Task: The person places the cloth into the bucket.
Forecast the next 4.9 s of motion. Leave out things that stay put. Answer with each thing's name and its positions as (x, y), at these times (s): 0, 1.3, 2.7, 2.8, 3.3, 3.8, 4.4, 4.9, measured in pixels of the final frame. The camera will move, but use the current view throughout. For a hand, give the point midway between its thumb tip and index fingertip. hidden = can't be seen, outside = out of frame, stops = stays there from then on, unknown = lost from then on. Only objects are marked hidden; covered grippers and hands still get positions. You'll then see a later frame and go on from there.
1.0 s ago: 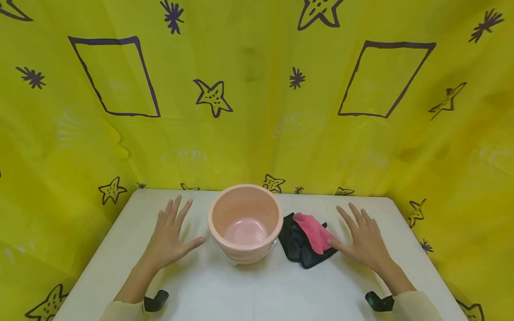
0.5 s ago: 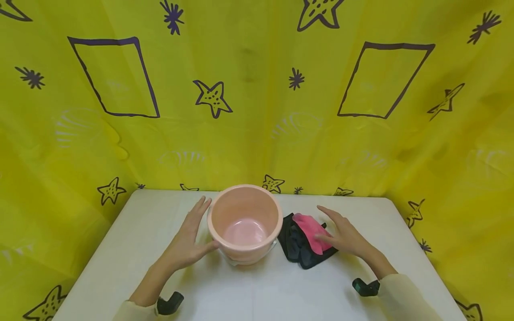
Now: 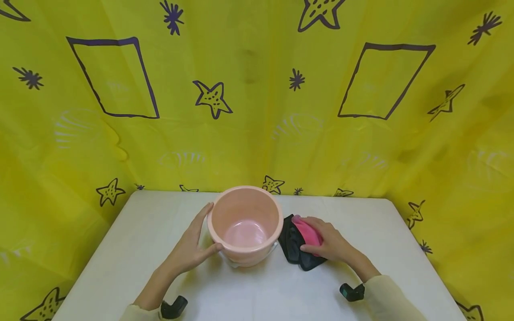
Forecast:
pink and black cloth: (304, 240) (301, 237) (302, 191) (298, 189) (270, 187) (244, 212) (238, 222) (236, 226)
right hand: (303, 234) (308, 233) (314, 189) (311, 187) (278, 183) (244, 207) (231, 221) (227, 225)

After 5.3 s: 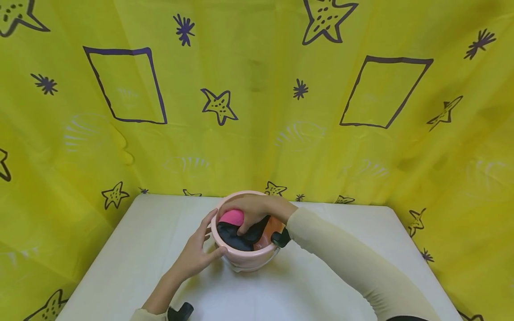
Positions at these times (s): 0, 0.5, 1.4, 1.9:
pink and black cloth: (239, 230) (249, 235) stops
right hand: (231, 230) (235, 225) (248, 198) (278, 190)

